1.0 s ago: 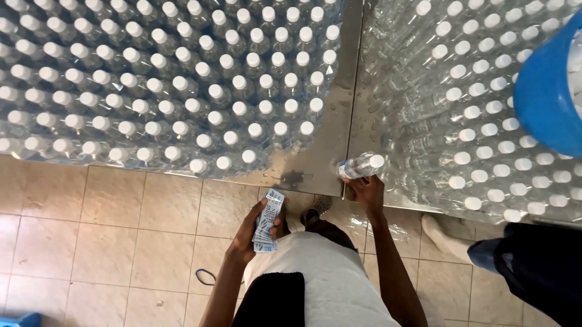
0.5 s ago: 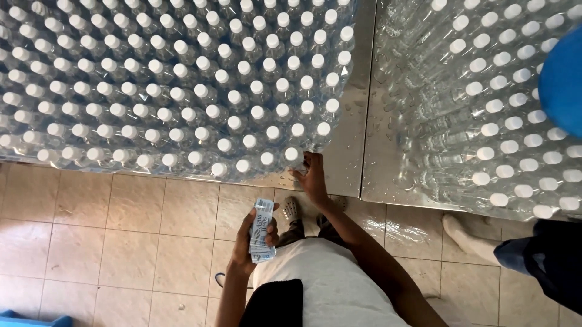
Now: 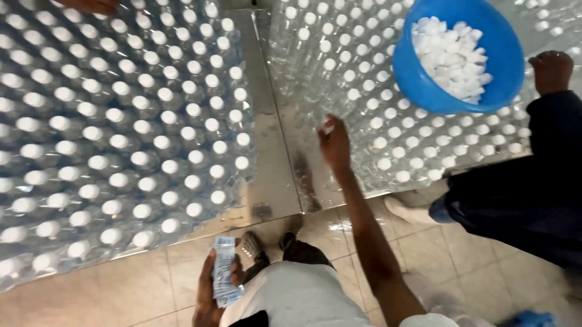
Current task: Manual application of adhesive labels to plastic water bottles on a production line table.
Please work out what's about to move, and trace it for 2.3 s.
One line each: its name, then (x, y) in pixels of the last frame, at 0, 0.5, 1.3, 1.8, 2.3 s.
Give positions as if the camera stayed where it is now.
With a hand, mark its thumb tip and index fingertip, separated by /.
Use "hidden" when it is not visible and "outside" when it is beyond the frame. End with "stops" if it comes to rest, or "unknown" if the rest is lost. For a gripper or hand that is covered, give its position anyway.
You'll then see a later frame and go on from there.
stack of blue and white labels: (226, 271) (243, 259) (294, 225) (302, 231) (281, 236)
clear water bottle with white cap: hidden (317, 113) (322, 165) stops
single blue and white label: hidden hidden hidden (311, 211) (322, 162)
left hand: (215, 251)/(239, 242) (234, 239)/(257, 229) (293, 199)/(309, 216) (304, 206)/(318, 221) (278, 210)/(300, 217)
right hand: (318, 129)/(327, 115) (316, 104)/(325, 96) (323, 169)/(336, 152) (318, 202)/(317, 187) (335, 165)/(336, 156)

